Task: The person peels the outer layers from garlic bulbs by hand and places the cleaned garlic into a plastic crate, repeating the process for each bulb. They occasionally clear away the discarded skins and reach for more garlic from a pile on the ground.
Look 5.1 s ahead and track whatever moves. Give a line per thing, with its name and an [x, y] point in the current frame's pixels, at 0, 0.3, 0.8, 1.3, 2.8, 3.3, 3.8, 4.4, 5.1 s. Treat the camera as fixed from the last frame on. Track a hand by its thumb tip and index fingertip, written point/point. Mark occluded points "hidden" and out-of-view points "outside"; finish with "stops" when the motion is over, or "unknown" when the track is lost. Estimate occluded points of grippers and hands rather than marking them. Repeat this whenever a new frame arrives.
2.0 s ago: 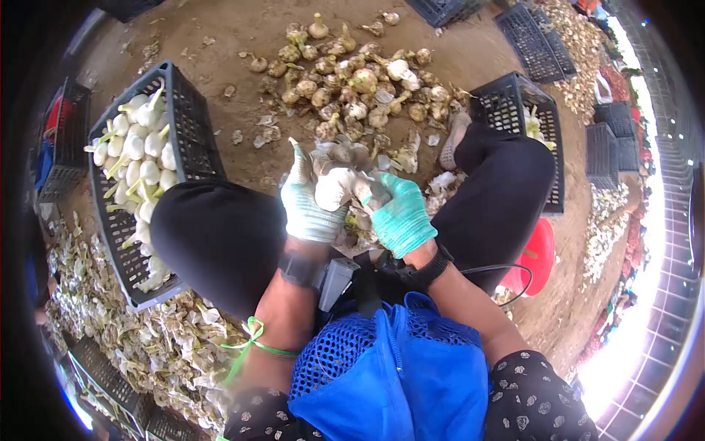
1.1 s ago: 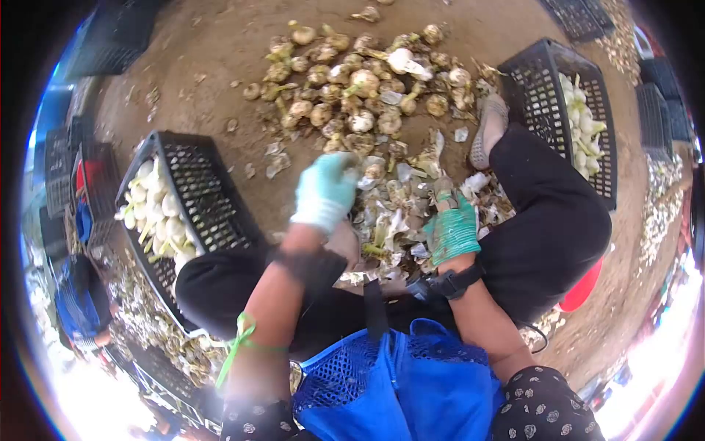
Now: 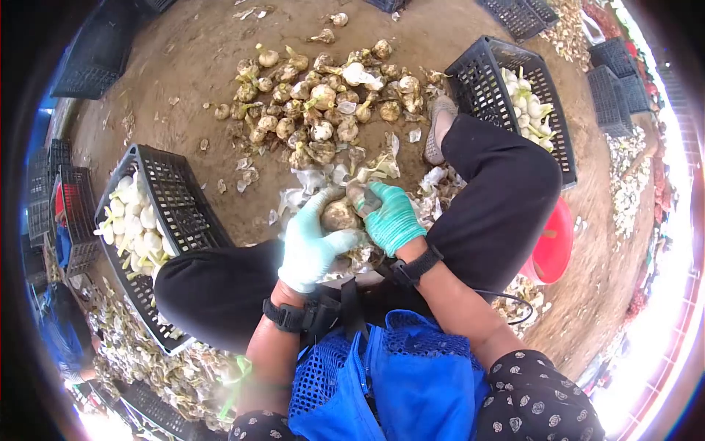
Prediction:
garlic bulb: [339, 215] [332, 220] [323, 220] [327, 207] [332, 217] [331, 219] [333, 223] [332, 215] [329, 225]
small peeling knife: [369, 201] [366, 207] [363, 213] [366, 214] [372, 217] [369, 223] [365, 228] [364, 230] [366, 218]
left hand: [360, 238]/[344, 193] [347, 246]/[336, 198] [321, 238]/[326, 201] [306, 208]/[315, 183] [314, 228]/[333, 197] [315, 227]/[330, 192] [315, 219]/[330, 196] [316, 216]/[330, 192] [324, 230]/[332, 201]
right hand: [359, 201]/[362, 195] [353, 209]/[359, 198] [351, 218]/[353, 203] [352, 210]/[355, 200] [359, 218]/[355, 201] [358, 221]/[363, 204] [348, 225]/[353, 200] [353, 224]/[361, 213] [354, 223]/[353, 202]

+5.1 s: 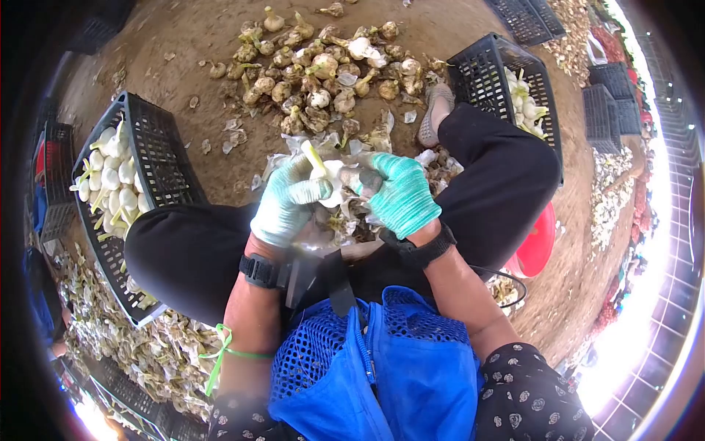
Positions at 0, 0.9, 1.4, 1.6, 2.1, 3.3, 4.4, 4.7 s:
garlic bulb: [328, 182] [337, 180] [329, 173] [320, 174] [294, 182] [294, 194] hidden hidden
garlic bulb: [292, 123] [292, 123] [292, 123] [292, 123] [292, 123] [292, 123] [296, 101] [319, 106]
small peeling knife: [368, 180] [395, 171] [379, 171] [402, 166] [386, 166] [316, 210] [379, 149] [376, 139]
left hand: [327, 182]/[334, 158] [322, 188]/[338, 152] [308, 160]/[332, 146] [299, 167]/[319, 139] [279, 156]/[304, 149] [270, 151]/[295, 150] [290, 118]/[287, 118] [321, 127]/[320, 123]
right hand: [354, 183]/[356, 162] [377, 165]/[373, 144] [368, 170]/[368, 166] [388, 157]/[389, 141] [375, 160]/[373, 147] [315, 206]/[315, 197] [367, 144]/[367, 139] [366, 130]/[365, 122]

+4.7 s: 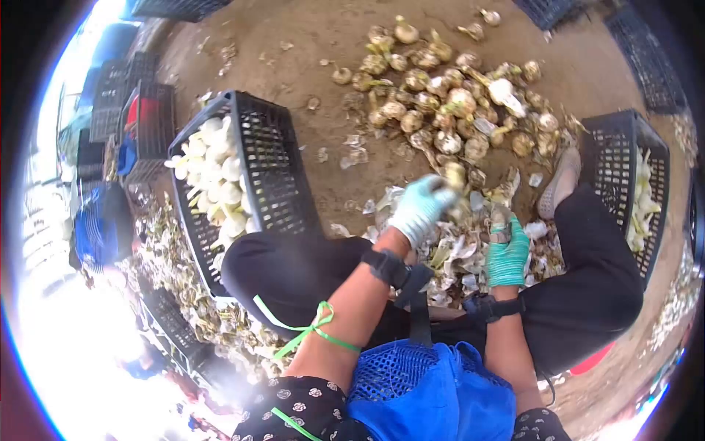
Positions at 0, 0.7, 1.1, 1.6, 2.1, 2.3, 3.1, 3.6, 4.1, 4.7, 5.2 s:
garlic bulb: [453, 179] [453, 265] [458, 257] [454, 265] [454, 265] [455, 268] [450, 259] [433, 272] [444, 275] [469, 270] [469, 273]
small peeling knife: [499, 233] [471, 277] [486, 280] [492, 293] [491, 294] [491, 294] [484, 301] [506, 270] [459, 313] [505, 295] [503, 294]
left hand: [449, 198]/[449, 187] [446, 319]/[460, 261] [448, 308]/[445, 236] [450, 324]/[457, 256] [441, 288]/[450, 259] [441, 282]/[451, 258] [421, 254]/[430, 245] [422, 256]/[440, 254] [428, 247]/[454, 237] [469, 318]/[481, 273] [469, 321]/[483, 274]
right hand: [493, 220]/[494, 208] [463, 272]/[466, 265] [478, 277]/[487, 263] [478, 287]/[480, 273] [480, 292]/[482, 271] [481, 289]/[482, 267] [473, 295]/[477, 270] [505, 271]/[505, 255] [447, 305]/[460, 274] [497, 284]/[501, 267] [496, 294]/[497, 271]

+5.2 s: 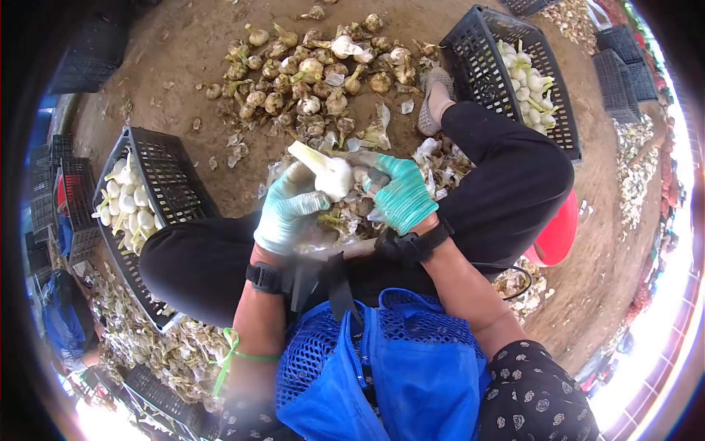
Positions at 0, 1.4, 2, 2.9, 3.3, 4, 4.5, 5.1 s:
garlic bulb: [333, 176] [314, 182] [312, 195] [299, 198] [311, 183] [320, 187] [313, 183] [322, 184]
small peeling knife: [376, 180] [360, 180] [342, 192] [340, 206] [370, 179] [368, 181] [382, 171] [376, 179]
left hand: [326, 197]/[331, 159] [302, 183]/[308, 165] [291, 183]/[301, 167] [276, 176]/[300, 160] [293, 175]/[311, 158] [307, 185]/[318, 165] [296, 181]/[309, 158] [305, 182]/[313, 163]
right hand: [367, 181]/[356, 160] [353, 176]/[353, 169] [328, 194]/[329, 175] [325, 206]/[330, 192] [354, 178]/[349, 164] [356, 182]/[351, 164] [368, 170]/[362, 161] [357, 179]/[360, 163]

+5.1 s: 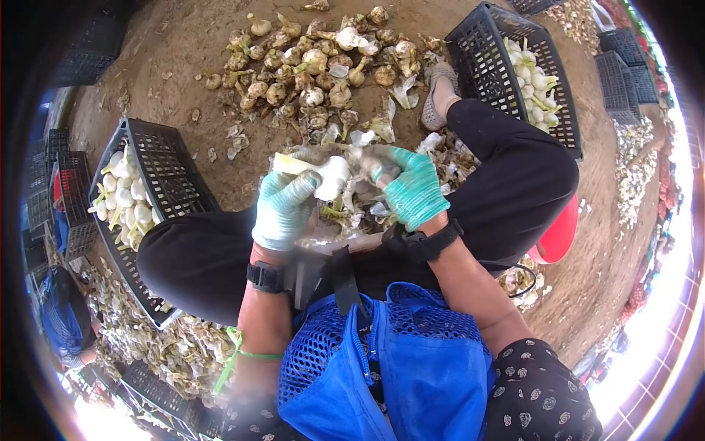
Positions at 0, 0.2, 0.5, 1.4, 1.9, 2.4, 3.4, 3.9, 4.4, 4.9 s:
garlic bulb: [331, 178] [336, 174] [301, 161] hidden hidden hidden hidden hidden hidden hidden
garlic bulb: hidden hidden hidden [297, 113] hidden hidden [351, 149] [326, 163] [315, 160] [329, 189]
small peeling knife: [386, 173] [372, 178] [383, 164] hidden hidden hidden hidden [375, 173] [371, 182] [375, 180]
left hand: [315, 176]/[322, 155] [316, 175]/[321, 155] [270, 152]/[301, 144] [313, 111]/[308, 113] [355, 151]/[361, 112] [369, 200]/[350, 156] [344, 172]/[351, 156] [293, 145]/[323, 144] [310, 164]/[305, 134] [324, 207]/[336, 157]
right hand: [367, 173]/[369, 157] [360, 175]/[367, 162] [369, 164]/[368, 138] [432, 101]/[427, 95] [370, 137]/[371, 122] [334, 163]/[338, 149] [354, 179]/[353, 170] [363, 164]/[361, 151] [361, 177]/[355, 163] [363, 175]/[358, 141]

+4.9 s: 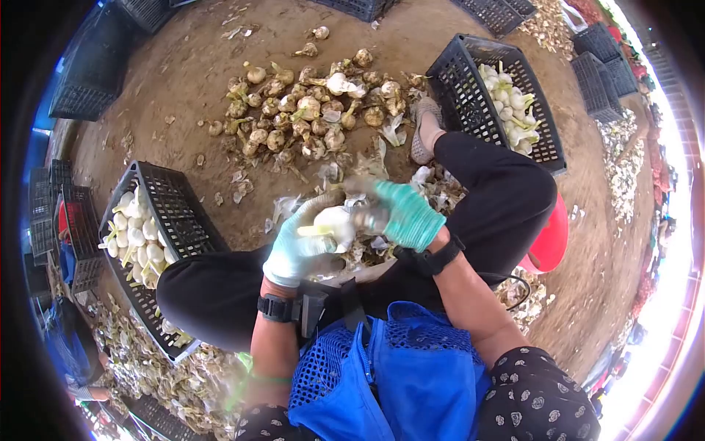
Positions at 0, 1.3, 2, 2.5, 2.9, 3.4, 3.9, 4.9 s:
garlic bulb: [334, 228] [296, 225] [265, 224] hidden hidden hidden hidden hidden
garlic bulb: [275, 140] [275, 140] [275, 140] [275, 140] [289, 115] [322, 184] [313, 225] [305, 202]
small peeling knife: [372, 217] [355, 214] [302, 239] [320, 206] [339, 181] [342, 189] [345, 210] [353, 202]
left hand: [332, 243]/[338, 200] [275, 201]/[294, 200] [253, 198]/[266, 197] [231, 137]/[222, 131] [302, 116]/[296, 116] [319, 194]/[308, 160] [323, 250]/[310, 202] [292, 213]/[303, 188]
right hand: [361, 214]/[355, 185] [345, 211]/[345, 189] [295, 242]/[286, 225] [314, 202]/[310, 193] [335, 181]/[334, 173] [332, 183]/[332, 171] [328, 205]/[336, 204] [347, 207]/[344, 202]

